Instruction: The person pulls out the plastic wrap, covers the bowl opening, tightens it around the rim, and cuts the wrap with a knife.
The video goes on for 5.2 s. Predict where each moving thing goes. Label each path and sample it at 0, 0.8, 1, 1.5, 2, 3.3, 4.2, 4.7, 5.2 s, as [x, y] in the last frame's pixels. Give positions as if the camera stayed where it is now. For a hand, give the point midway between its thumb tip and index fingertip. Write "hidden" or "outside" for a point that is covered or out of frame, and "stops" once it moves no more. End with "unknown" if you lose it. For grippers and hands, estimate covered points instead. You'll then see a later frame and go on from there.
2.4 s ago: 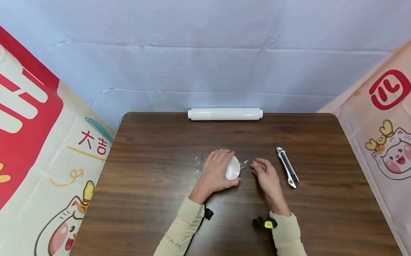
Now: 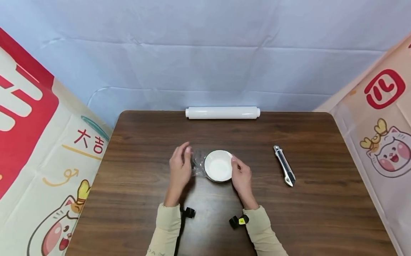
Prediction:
left hand: [194, 145] [198, 158] [202, 155] [206, 155] [207, 153] [214, 151] stops

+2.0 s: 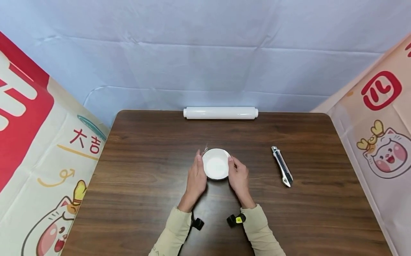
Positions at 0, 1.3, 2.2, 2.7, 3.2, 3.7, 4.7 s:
left hand: [205, 154] [213, 152] [212, 154] [211, 154] [211, 153] [213, 152] [215, 151]

